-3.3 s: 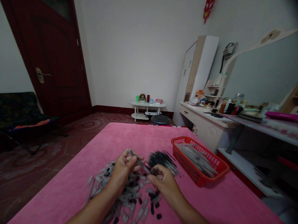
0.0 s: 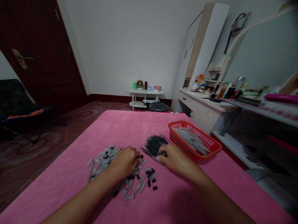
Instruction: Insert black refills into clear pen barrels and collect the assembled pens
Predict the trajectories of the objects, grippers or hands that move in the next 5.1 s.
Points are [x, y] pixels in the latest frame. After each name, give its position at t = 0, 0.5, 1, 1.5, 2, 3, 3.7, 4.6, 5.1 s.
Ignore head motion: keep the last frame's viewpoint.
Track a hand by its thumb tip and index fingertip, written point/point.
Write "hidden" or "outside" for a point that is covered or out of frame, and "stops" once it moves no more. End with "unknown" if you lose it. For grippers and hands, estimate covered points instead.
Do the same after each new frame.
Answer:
pile of black refills: [156, 146] [155, 146] [154, 145] [159, 139] [161, 144] stops
left hand: [139, 158]/[140, 159] [151, 163]/[150, 163] [150, 162]/[152, 155] [150, 163]/[152, 155] outside/[192, 205] [173, 214]/[177, 190] [172, 212]/[176, 189] [171, 211]/[176, 190] [169, 209]/[177, 189]
right hand: [159, 157]/[160, 158] [158, 145]/[162, 135] [152, 155]/[158, 138] [159, 144]/[163, 137] [171, 165]/[169, 147] [188, 143]/[187, 144] [201, 140]/[202, 138] [197, 132]/[199, 131] [191, 139]/[186, 132]

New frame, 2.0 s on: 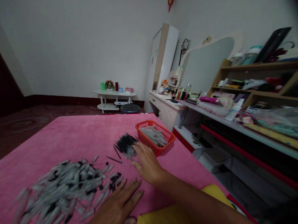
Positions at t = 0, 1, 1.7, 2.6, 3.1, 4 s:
left hand: [136, 223]/[148, 193] [136, 209]/[141, 185] [135, 208]/[140, 184] [134, 207]/[140, 185] [133, 206]/[140, 184] [131, 212]/[141, 186]
right hand: [134, 164]/[132, 147] [148, 140]/[147, 141] [159, 136]/[160, 133] [158, 129]/[160, 128] [154, 136]/[151, 130] [164, 140]/[163, 137]

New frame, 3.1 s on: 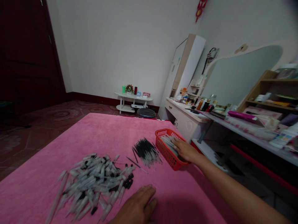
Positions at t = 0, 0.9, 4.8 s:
red plastic basket: [174, 149] [173, 149] [112, 121]
bunch of clear pen barrels: [170, 145] [170, 145] [102, 136]
left hand: [150, 219]/[159, 197] outside/[159, 199] unknown
right hand: [173, 146]/[170, 139] [185, 153]/[184, 149] [127, 132]/[126, 128]

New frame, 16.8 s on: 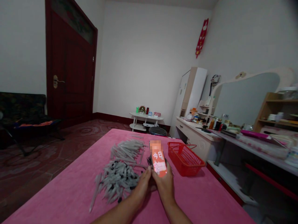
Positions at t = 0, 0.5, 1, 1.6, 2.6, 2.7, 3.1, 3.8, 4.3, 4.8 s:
smartphone: [158, 158] [165, 157] [156, 159] [153, 161] [152, 162] [151, 161] [150, 159] stops
left hand: [151, 167]/[160, 169] [152, 180]/[157, 179] [152, 167]/[156, 164] [149, 166]/[151, 163] [145, 163]/[151, 162] [145, 162]/[151, 162] [144, 161]/[150, 160] stops
right hand: [154, 170]/[161, 161] [161, 169]/[169, 160] unknown

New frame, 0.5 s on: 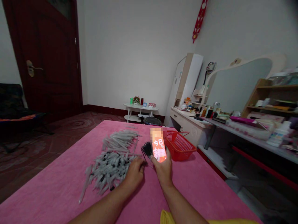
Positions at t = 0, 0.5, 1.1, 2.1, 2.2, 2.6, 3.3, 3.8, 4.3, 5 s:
smartphone: [158, 145] [149, 147] [146, 149] [145, 150] [145, 149] [143, 148] stops
left hand: [145, 167]/[150, 166] [145, 155]/[150, 152] [142, 155]/[145, 151] [138, 151]/[144, 151] [138, 151]/[144, 150] [137, 150]/[143, 149] stops

